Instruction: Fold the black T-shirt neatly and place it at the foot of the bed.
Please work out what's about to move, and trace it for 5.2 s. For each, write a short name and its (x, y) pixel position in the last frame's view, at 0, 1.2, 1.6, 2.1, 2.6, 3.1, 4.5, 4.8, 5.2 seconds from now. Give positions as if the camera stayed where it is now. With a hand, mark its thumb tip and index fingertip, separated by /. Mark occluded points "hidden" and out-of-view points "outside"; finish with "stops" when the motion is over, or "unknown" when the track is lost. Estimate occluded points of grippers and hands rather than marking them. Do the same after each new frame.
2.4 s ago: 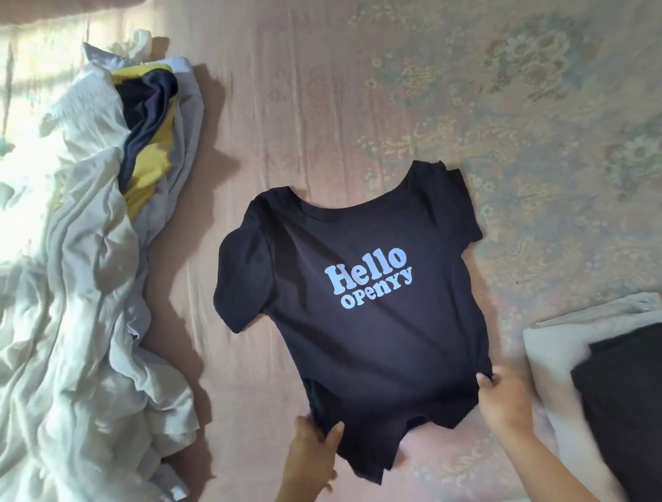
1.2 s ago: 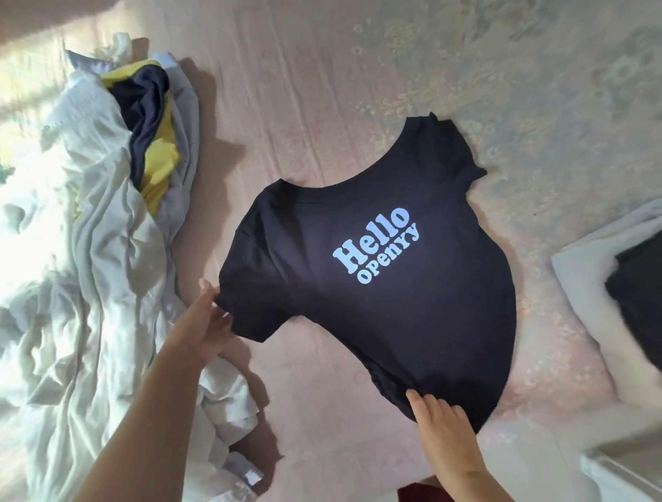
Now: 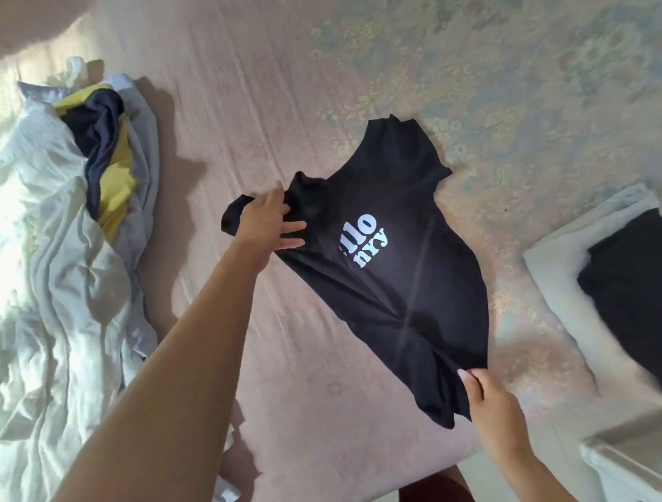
black printed T-shirt: (388, 269) (397, 263) (385, 270) (354, 277) (362, 288) (359, 285) (367, 289) (373, 295) (389, 316)
left hand: (281, 186)/(290, 194) (405, 160)/(428, 163) (357, 172)/(366, 180) (376, 354)/(390, 300) (421, 371)/(423, 347) (358, 339)/(363, 364) (302, 242)/(253, 220) (305, 239)/(299, 239) (360, 312)/(353, 301)
right hand: (463, 373)/(461, 377) (454, 288)/(464, 286) (451, 323)/(452, 301) (464, 351)/(417, 330) (454, 347)/(423, 340) (423, 301)/(428, 302) (357, 244)/(354, 203) (358, 230)/(353, 217) (385, 250)/(379, 254)

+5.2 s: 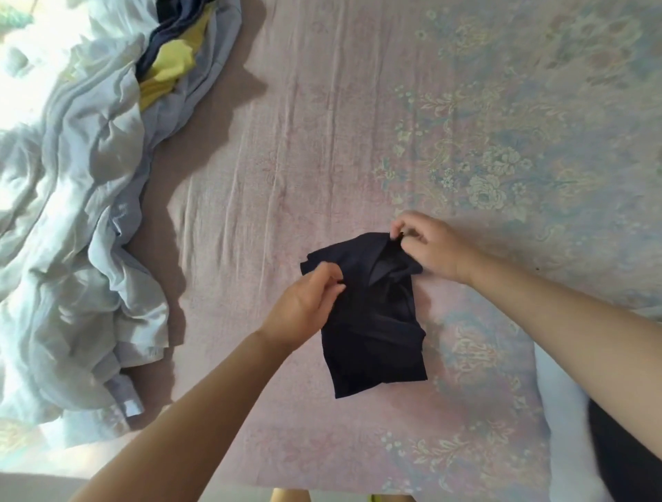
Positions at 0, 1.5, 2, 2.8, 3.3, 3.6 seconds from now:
black printed T-shirt: (370, 311) (354, 299) (358, 301) outside outside outside
left hand: (344, 293)/(342, 278) (361, 342)/(353, 275) (333, 317)/(349, 275) outside outside outside
right hand: (398, 244)/(390, 245) (346, 336)/(376, 288) (385, 316)/(379, 277) outside outside outside

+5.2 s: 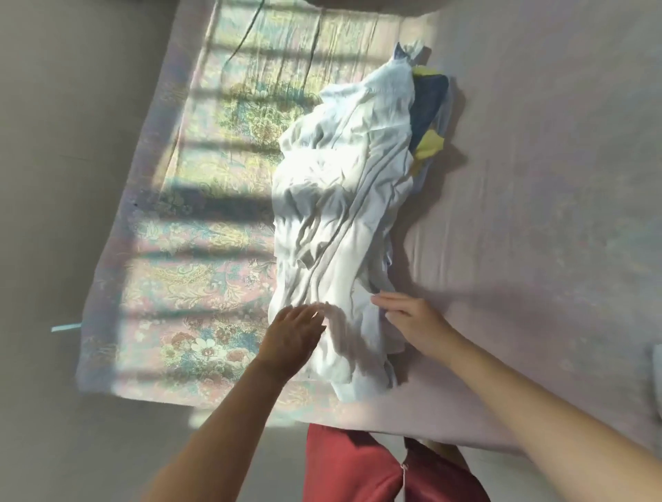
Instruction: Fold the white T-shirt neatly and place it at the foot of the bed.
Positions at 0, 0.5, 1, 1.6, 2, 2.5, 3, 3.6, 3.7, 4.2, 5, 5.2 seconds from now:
white V-neck T-shirt: (331, 264) (333, 272) (376, 263) (384, 278) (622, 87) hidden hidden hidden hidden hidden hidden hidden
left hand: (322, 332)/(326, 312) (334, 289)/(333, 304) (371, 259)/(363, 252) (384, 179)/(388, 181) unknown
right hand: (395, 309)/(373, 296) (369, 286)/(365, 302) (449, 272)/(449, 289) (474, 276)/(474, 288) outside unknown

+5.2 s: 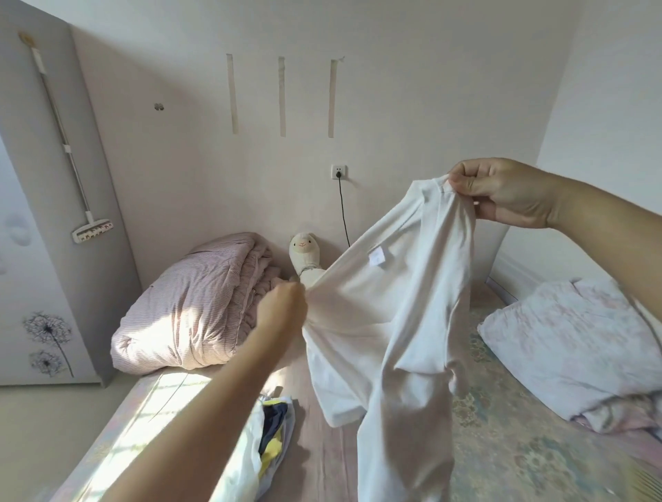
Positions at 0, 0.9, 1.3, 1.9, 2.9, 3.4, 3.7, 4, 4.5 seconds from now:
white V-neck T-shirt: (398, 342) (377, 324) (390, 320) (418, 311) outside outside outside outside outside
left hand: (294, 298)/(297, 296) (273, 167)/(269, 186) (281, 126)/(284, 112) (324, 130)/(269, 149) (312, 299)/(296, 314) (350, 424)/(335, 429) (354, 433)/(342, 432) (347, 410)/(337, 408) (356, 499)/(345, 476)
right hand: (444, 184)/(445, 195) (461, 258)/(463, 209) (480, 207)/(487, 203) (512, 171)/(501, 174) (597, 336)/(577, 340) (627, 457)/(613, 449) (500, 439)/(507, 442) (434, 407)/(439, 406) (424, 479)/(423, 462)

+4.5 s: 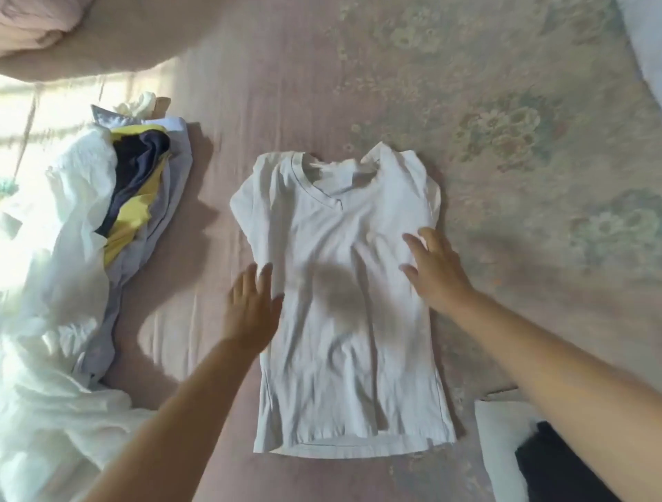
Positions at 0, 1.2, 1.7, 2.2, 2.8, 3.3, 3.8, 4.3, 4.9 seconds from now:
white V-neck T-shirt: (346, 305) (339, 327) (344, 339) (344, 336) (344, 310) (342, 316) (347, 315) (353, 319) (345, 327)
left hand: (279, 294)/(263, 261) (205, 500)/(237, 468) outside/(247, 473) (339, 333)/(334, 298) (337, 329)/(335, 295) (336, 328)/(333, 295) (334, 327)/(331, 294) (341, 326)/(337, 292) (356, 239)/(345, 244)
right hand: (403, 265)/(409, 236) (495, 481)/(480, 457) (487, 490)/(473, 477) (361, 329)/(367, 296) (410, 206)/(418, 205) (379, 254)/(389, 224) (467, 234)/(467, 233) (451, 227)/(457, 216) (431, 372)/(442, 366)

